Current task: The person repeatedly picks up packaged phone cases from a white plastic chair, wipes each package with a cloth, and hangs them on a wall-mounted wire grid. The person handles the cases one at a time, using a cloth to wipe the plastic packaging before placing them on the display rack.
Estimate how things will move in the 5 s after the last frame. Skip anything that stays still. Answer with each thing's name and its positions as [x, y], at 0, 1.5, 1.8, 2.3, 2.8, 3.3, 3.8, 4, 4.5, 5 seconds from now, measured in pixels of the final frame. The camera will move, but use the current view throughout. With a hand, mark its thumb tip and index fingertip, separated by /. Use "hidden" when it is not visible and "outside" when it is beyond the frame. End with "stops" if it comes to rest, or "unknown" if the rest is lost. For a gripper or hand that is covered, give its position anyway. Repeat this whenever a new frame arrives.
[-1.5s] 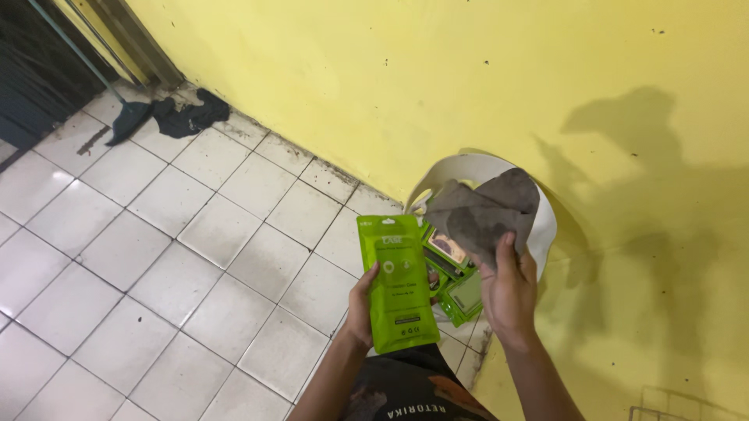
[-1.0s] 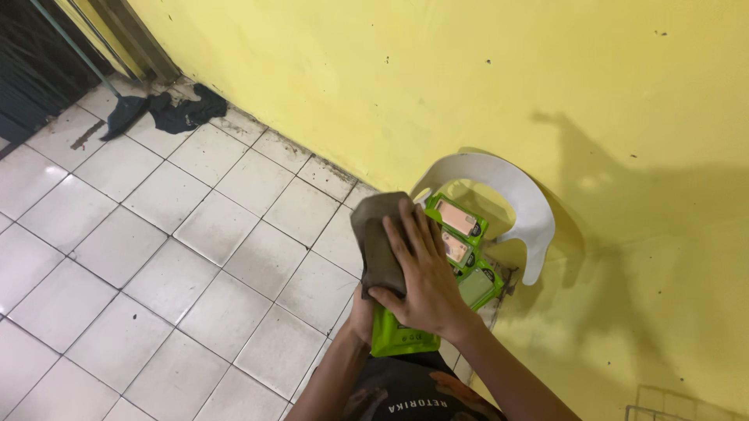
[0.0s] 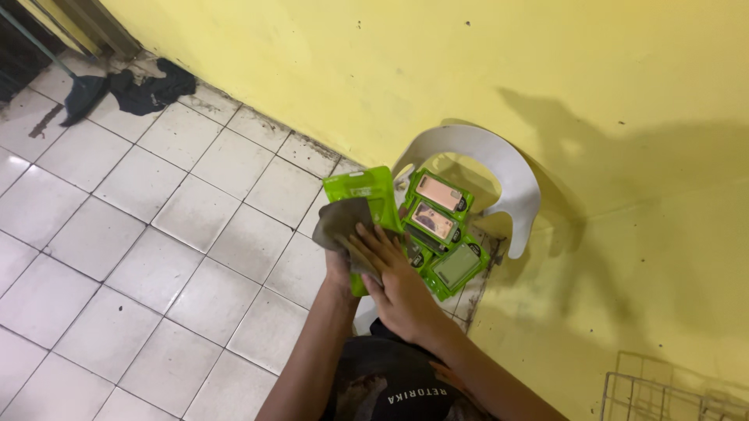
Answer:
gray-brown wiping cloth: [348, 229] [409, 278] [446, 229] [424, 233] [442, 239] stops
blue phone case in green package: [367, 229] [372, 257] [393, 285] [410, 301] [390, 306] [272, 248] [96, 70] outside hidden hidden
left hand: [331, 215]/[387, 202] [349, 241]/[372, 240] [374, 257]/[387, 268] [395, 271]/[407, 286] [368, 279]/[376, 291] [230, 224]/[248, 231] [26, 43]/[43, 79] outside unknown
right hand: [364, 273]/[351, 235] [448, 311]/[417, 282] [454, 246]/[452, 225] [425, 262]/[424, 236] [409, 273]/[405, 280] [294, 211]/[280, 222] [151, 84]/[158, 108] outside/[118, 15] unknown

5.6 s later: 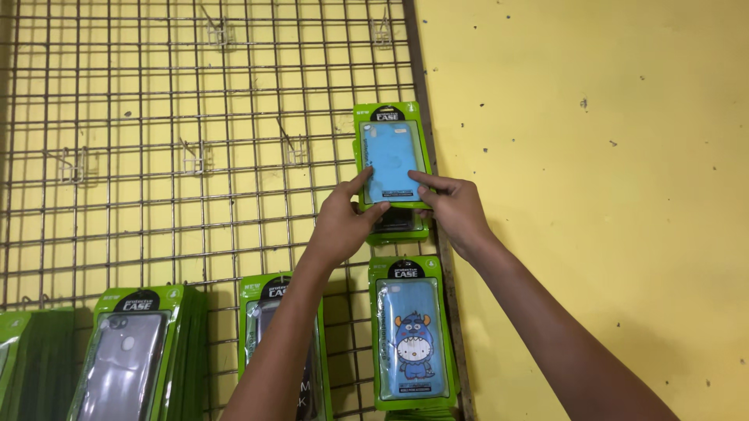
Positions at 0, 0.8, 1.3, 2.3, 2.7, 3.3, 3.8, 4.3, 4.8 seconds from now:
blue phone case in green package: [392, 157] [416, 186] hidden hidden hidden hidden hidden hidden hidden
left hand: [388, 209]/[369, 169] [415, 277]/[404, 250] outside outside outside outside outside outside outside
right hand: [420, 188]/[409, 175] [516, 282]/[508, 259] outside outside outside outside outside outside outside

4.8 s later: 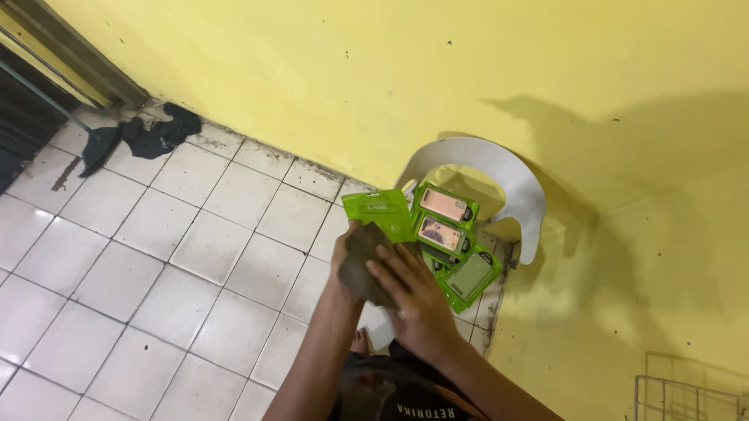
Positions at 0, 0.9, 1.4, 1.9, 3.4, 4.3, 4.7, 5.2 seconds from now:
gray-brown wiping cloth: [366, 263] [340, 210] [377, 263] [445, 250] [458, 242] stops
black phone case in green package: [384, 243] [366, 235] [385, 229] [404, 292] [215, 126] hidden hidden hidden
left hand: [354, 211]/[389, 207] [342, 232]/[369, 211] [355, 209]/[386, 201] [387, 270]/[407, 274] [183, 136]/[181, 153] unknown
right hand: [381, 298]/[374, 264] [346, 249]/[329, 210] [399, 302]/[375, 265] [453, 263]/[450, 240] [256, 135]/[252, 139] unknown

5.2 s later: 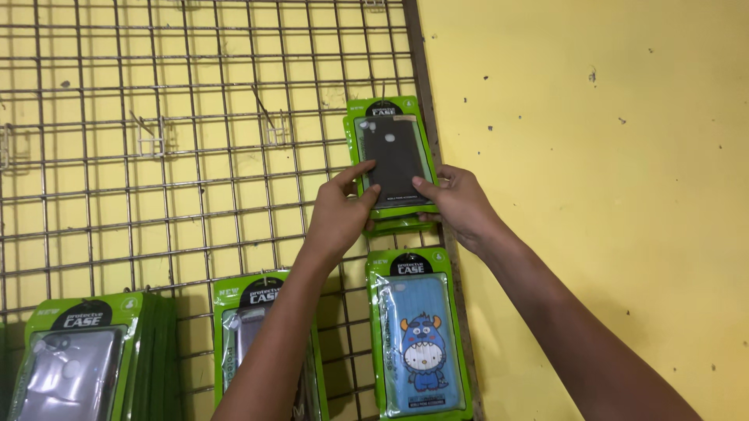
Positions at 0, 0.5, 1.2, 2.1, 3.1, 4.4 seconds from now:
left hand: [379, 188]/[375, 161] [385, 242]/[363, 211] outside outside outside outside
right hand: [415, 177]/[415, 178] [472, 233]/[469, 233] outside outside outside outside

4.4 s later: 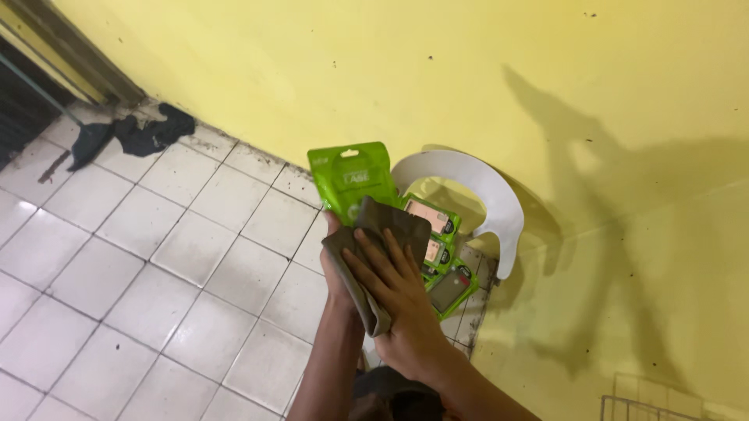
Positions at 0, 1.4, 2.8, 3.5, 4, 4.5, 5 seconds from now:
gray-brown wiping cloth: [374, 255] [373, 241] [429, 262] [471, 255] stops
pale green ribbed case in green package: [363, 216] [370, 262] [400, 301] [278, 231] [122, 62] outside hidden
left hand: [325, 214]/[370, 198] [346, 262]/[384, 242] [389, 289]/[408, 296] [231, 224]/[246, 238] [49, 59]/[84, 87] outside unknown
right hand: [366, 306]/[345, 249] [367, 282]/[348, 238] [416, 292]/[421, 264] [302, 207]/[327, 238] [169, 49]/[210, 94] outside unknown

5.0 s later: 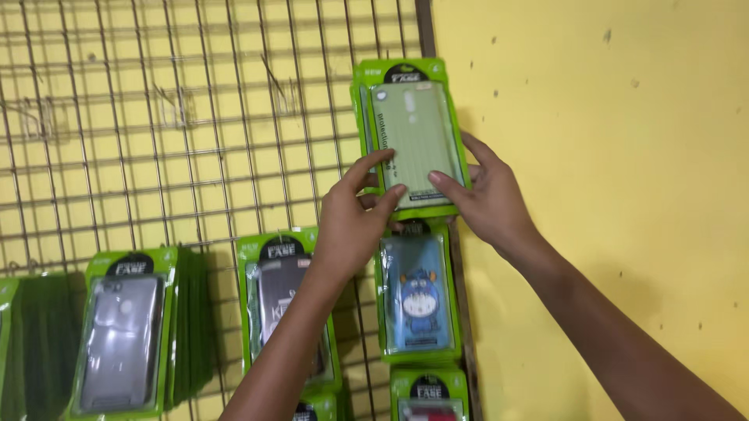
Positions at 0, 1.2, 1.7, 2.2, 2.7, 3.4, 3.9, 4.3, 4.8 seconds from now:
pale green ribbed case in green package: [413, 140] [406, 92] hidden hidden hidden hidden hidden hidden hidden
left hand: [406, 189]/[393, 150] [388, 167]/[368, 141] outside/[532, 411] outside outside outside outside outside outside
right hand: [435, 175]/[454, 135] [454, 149]/[457, 117] outside outside outside outside outside outside outside

